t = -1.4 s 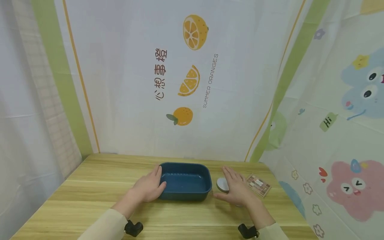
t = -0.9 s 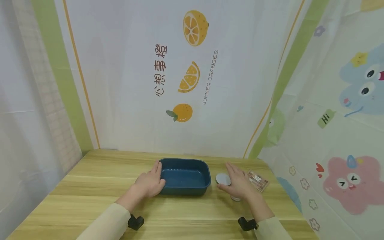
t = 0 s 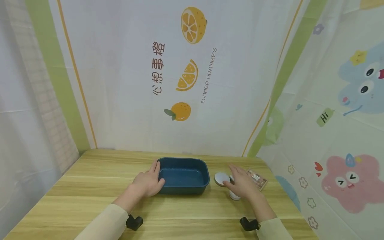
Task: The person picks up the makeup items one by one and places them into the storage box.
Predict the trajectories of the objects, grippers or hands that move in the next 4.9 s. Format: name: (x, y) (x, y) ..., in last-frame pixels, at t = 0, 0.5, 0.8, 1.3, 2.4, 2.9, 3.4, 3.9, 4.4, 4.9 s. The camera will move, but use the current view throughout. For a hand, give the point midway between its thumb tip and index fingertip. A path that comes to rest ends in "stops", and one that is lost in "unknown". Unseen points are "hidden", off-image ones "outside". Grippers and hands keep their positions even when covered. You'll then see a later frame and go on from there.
small white round jar: (235, 196) (235, 196) (235, 196) (234, 192) (229, 175) (220, 166) (212, 164) (205, 166) (196, 169) (195, 172)
right hand: (224, 174) (230, 182) (232, 190) (231, 194) (225, 178) (216, 167) (208, 167) (200, 169) (192, 171) (191, 173)

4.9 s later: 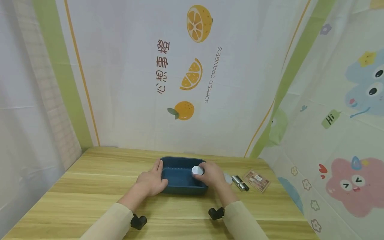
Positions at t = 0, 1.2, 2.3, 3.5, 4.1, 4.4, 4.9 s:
right hand: (194, 172) (194, 176) (194, 175) (195, 167) (207, 164) (216, 164) (229, 167)

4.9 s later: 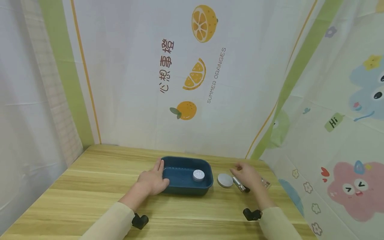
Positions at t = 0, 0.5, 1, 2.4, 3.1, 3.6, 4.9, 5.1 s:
silver makeup tube: (239, 184) (239, 184) (238, 183) (239, 177) (229, 169) (220, 167) (199, 173) (198, 175)
right hand: (230, 168) (239, 181) (239, 188) (240, 184) (230, 175) (220, 171) (200, 176) (198, 177)

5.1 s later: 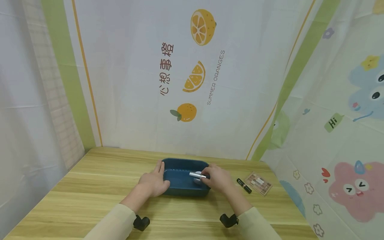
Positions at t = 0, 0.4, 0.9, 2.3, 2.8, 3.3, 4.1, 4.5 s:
silver makeup tube: (198, 176) (195, 179) (194, 184) hidden hidden hidden hidden hidden
right hand: (199, 179) (196, 181) (195, 185) (198, 180) (203, 176) (211, 172) (225, 175) (231, 177)

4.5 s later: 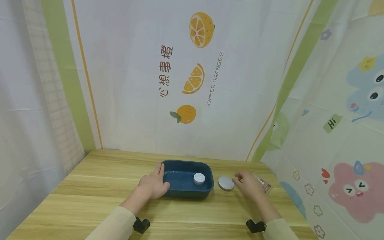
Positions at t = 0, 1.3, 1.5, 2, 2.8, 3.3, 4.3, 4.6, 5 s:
black lipstick tube: hidden (244, 186) (245, 186) (244, 186) (243, 186) (244, 183) (232, 175) (227, 173) (220, 171)
right hand: (231, 179) (245, 193) (244, 192) (243, 192) (245, 195) (247, 192) (233, 183) (229, 181) (221, 179)

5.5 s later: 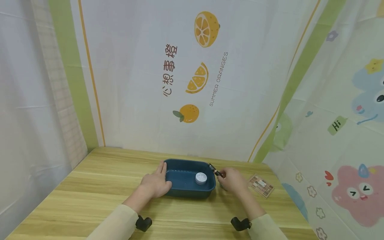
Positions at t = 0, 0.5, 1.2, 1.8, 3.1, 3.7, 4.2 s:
black lipstick tube: (215, 171) (209, 171) (198, 173) (190, 175) (179, 184) hidden hidden
right hand: (216, 177) (210, 177) (200, 179) (192, 180) (180, 183) (182, 183) (189, 180)

